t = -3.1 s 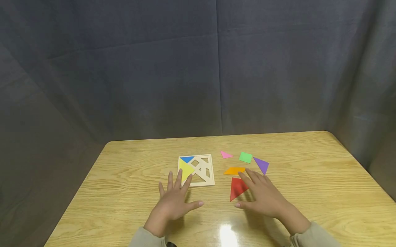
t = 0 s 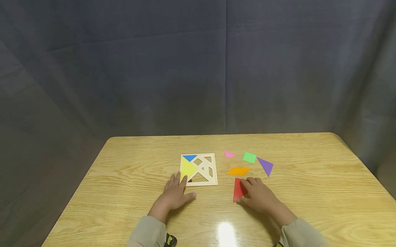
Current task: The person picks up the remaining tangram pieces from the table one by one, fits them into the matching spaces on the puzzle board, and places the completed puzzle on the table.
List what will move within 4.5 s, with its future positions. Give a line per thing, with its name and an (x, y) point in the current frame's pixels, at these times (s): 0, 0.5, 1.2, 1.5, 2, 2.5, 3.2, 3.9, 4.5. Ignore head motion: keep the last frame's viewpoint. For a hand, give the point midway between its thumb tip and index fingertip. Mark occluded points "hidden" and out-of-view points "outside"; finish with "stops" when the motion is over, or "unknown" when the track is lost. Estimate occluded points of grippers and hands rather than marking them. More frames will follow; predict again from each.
large red triangle tangram piece: (239, 189) (239, 189) (239, 189) (239, 189) (240, 189) (243, 194) (237, 190) (232, 185) (223, 180)
right hand: (236, 187) (237, 186) (238, 187) (238, 187) (240, 185) (244, 184) (240, 180) (234, 175) (228, 172)

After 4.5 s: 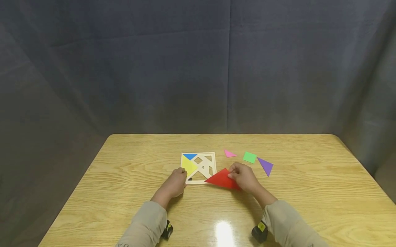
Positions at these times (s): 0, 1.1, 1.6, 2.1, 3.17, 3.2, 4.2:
large red triangle tangram piece: (223, 179) (215, 176) (211, 175) (209, 175) (203, 175) stops
right hand: (228, 171) (220, 168) (216, 168) (213, 168) (207, 168) (207, 168) (204, 169)

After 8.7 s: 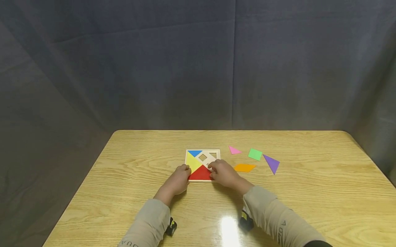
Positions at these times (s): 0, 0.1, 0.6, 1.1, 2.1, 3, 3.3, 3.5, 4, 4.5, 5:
right hand: (209, 169) (210, 168) (215, 166) (222, 166) (234, 165) (238, 165) stops

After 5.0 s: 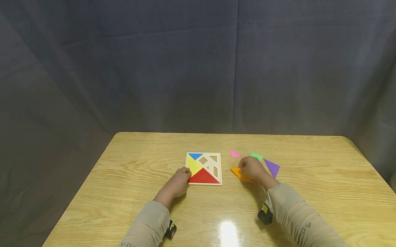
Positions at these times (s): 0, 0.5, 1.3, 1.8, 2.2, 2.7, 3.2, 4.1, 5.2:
orange parallelogram tangram piece: (241, 175) (238, 174) (231, 171) (227, 169) (224, 169) (222, 168) (220, 167) (217, 167) (216, 170)
right hand: (238, 167) (236, 166) (230, 164) (228, 162) (225, 162) (224, 162) (222, 161) (219, 161) (218, 162)

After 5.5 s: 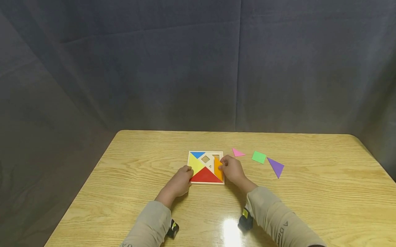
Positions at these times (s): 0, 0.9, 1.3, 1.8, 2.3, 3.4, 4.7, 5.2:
right hand: (219, 163) (220, 166) (220, 166) (224, 165) (231, 165) (241, 160) (252, 156) (255, 155)

